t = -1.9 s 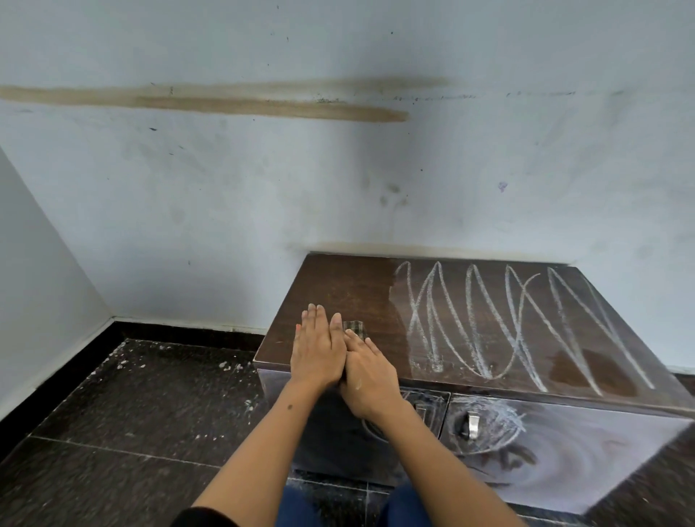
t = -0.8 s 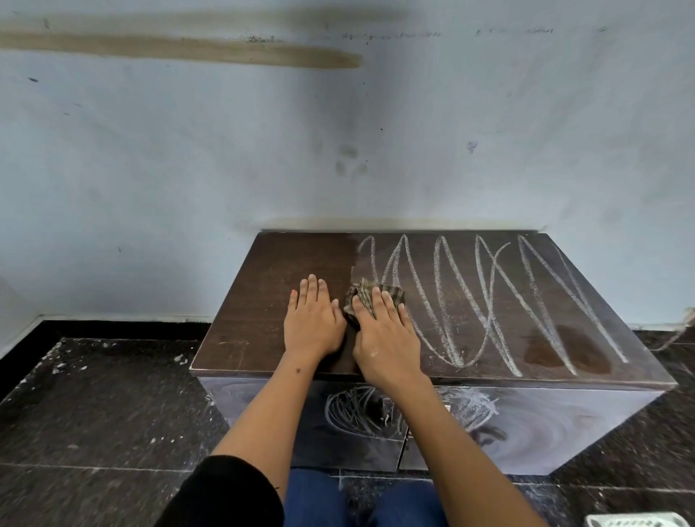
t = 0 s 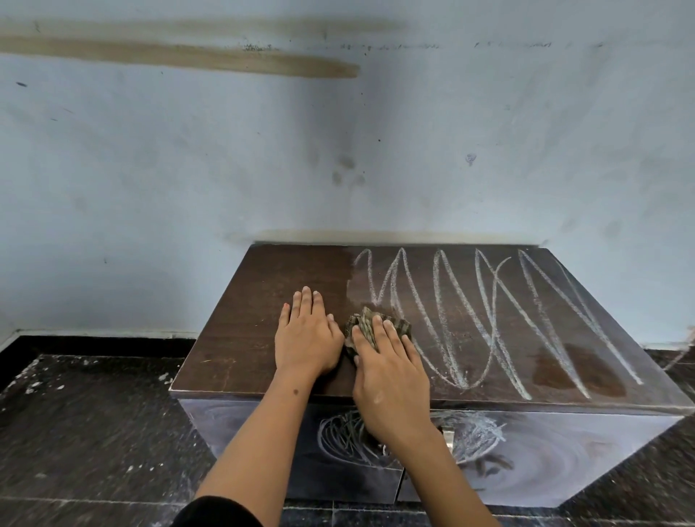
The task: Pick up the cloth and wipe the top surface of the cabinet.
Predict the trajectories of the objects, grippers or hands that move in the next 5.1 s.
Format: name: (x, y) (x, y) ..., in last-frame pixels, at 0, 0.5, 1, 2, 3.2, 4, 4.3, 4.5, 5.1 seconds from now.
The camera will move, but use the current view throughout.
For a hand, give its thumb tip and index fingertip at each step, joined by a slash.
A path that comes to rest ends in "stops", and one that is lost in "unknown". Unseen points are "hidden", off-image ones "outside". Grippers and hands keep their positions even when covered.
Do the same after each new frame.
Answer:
olive checkered cloth: (375, 325) (376, 318) (373, 314) (369, 303) (372, 296) (374, 304) (377, 317) (371, 297) (365, 272)
right hand: (359, 357)/(353, 327) (359, 338)/(358, 302) (360, 332)/(358, 299) (354, 321)/(355, 290) (356, 313)/(358, 284) (358, 317)/(360, 287) (362, 334)/(362, 303) (353, 307)/(357, 283) (352, 286)/(352, 262)

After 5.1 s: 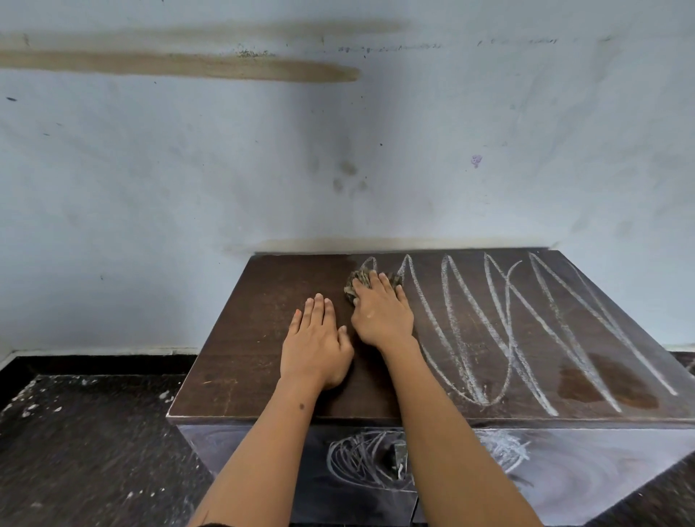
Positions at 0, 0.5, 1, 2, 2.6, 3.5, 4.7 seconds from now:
olive checkered cloth: (370, 281) (371, 289) (371, 289) (389, 250) (396, 249) (393, 286) (414, 336)
left hand: (340, 321)/(326, 291) (340, 320)/(326, 290) (341, 320)/(327, 291) (342, 319)/(327, 290) (341, 319)/(326, 290) (348, 319)/(329, 288) (372, 328)/(354, 299)
right hand: (357, 297)/(357, 271) (356, 307)/(357, 278) (351, 308)/(357, 277) (378, 263)/(378, 244) (387, 264)/(384, 243) (381, 302)/(379, 275) (402, 354)/(395, 317)

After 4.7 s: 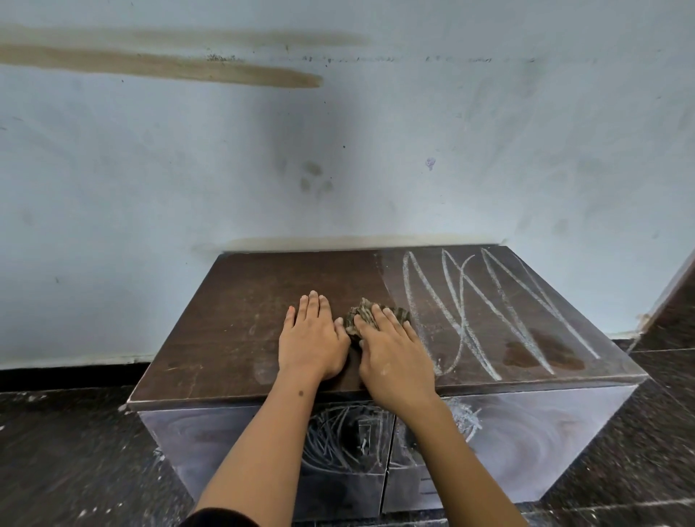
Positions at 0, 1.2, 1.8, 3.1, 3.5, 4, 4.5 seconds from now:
olive checkered cloth: (376, 317) (379, 308) (382, 312) (398, 335) (402, 332) (395, 312) (406, 302)
left hand: (337, 314)/(321, 289) (336, 314)/(321, 291) (336, 315)/(321, 291) (336, 314)/(321, 291) (337, 315)/(321, 291) (360, 320)/(343, 295) (359, 319)/(343, 294)
right hand: (364, 334)/(359, 302) (367, 324)/(362, 294) (373, 328)/(366, 298) (390, 352)/(379, 318) (394, 349)/(383, 315) (385, 325)/(376, 299) (395, 315)/(387, 291)

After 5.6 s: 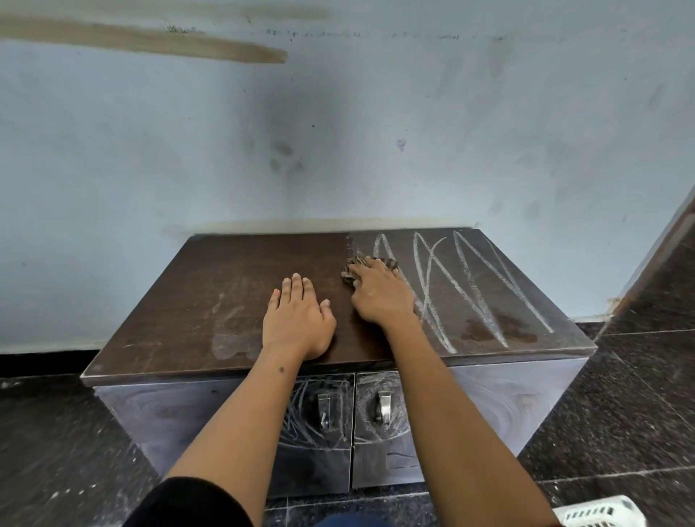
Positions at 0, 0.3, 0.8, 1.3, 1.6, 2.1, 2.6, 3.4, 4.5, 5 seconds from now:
olive checkered cloth: (368, 269) (380, 300) (374, 280) (369, 270) (387, 302) (385, 289) (366, 237) (389, 227) (413, 303) (402, 246)
left hand: (323, 297)/(305, 273) (323, 297)/(304, 273) (323, 296)/(304, 272) (323, 296)/(304, 273) (324, 296)/(305, 272) (323, 297)/(305, 273) (324, 295)/(305, 269) (324, 294)/(303, 268) (329, 289)/(306, 267) (385, 297)/(366, 270)
right hand: (358, 281)/(352, 259) (370, 310)/(362, 283) (364, 296)/(368, 263) (360, 279)/(358, 255) (381, 311)/(365, 287) (376, 299)/(366, 274) (353, 248)/(351, 231) (373, 237)/(379, 223) (407, 311)/(392, 285) (392, 257)/(385, 237)

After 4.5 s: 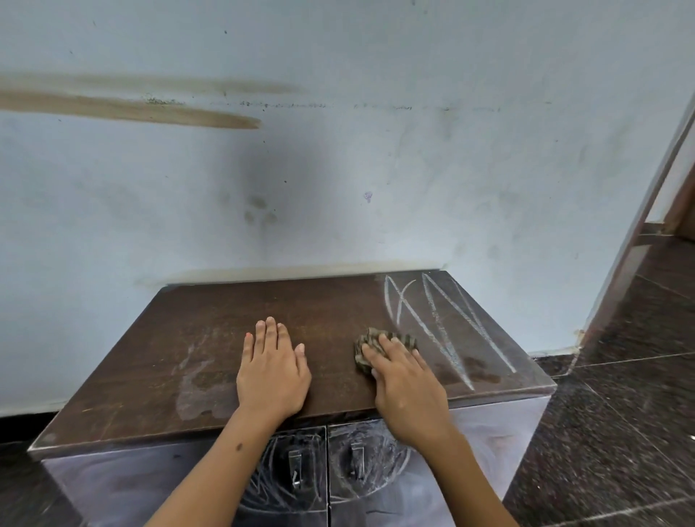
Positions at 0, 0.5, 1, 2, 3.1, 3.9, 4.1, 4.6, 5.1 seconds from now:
olive checkered cloth: (382, 349) (373, 290) (403, 353) (388, 308) (470, 354) (421, 302) (429, 314) (423, 303) (426, 313)
left hand: (300, 339)/(279, 316) (356, 344)/(337, 317) (355, 345)/(336, 318) (355, 345)/(338, 320) (362, 346)/(339, 324) (394, 337)/(374, 312) stops
right hand: (377, 358)/(362, 331) (364, 302)/(357, 282) (400, 363)/(383, 336) (378, 321)/(373, 297) (465, 365)/(448, 337) (413, 316)/(404, 293) (421, 327)/(410, 308) (415, 317)/(404, 296) (418, 324)/(410, 299)

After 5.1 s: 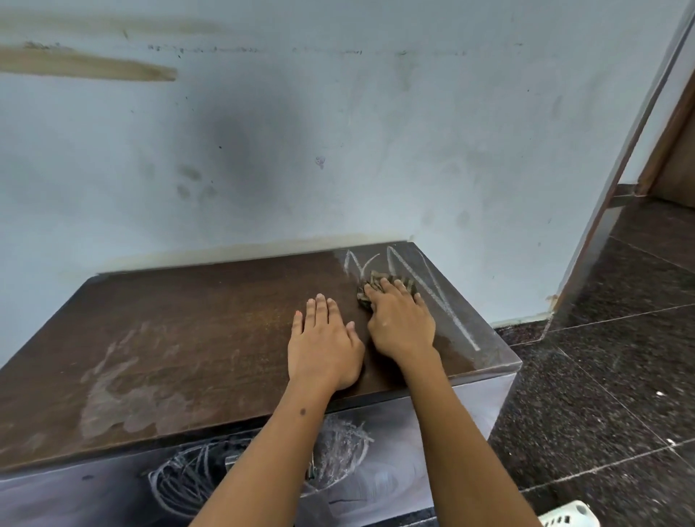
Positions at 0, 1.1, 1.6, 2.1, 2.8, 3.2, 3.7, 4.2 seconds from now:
olive checkered cloth: (384, 290) (360, 243) (379, 241) (327, 249) (424, 260) (467, 311) (416, 255) (440, 331)
right hand: (375, 302)/(368, 276) (347, 255)/(345, 242) (372, 253)/(365, 238) (323, 260)/(312, 243) (414, 274)/(408, 254) (460, 329)/(445, 298) (405, 267)/(396, 249) (436, 352)/(412, 318)

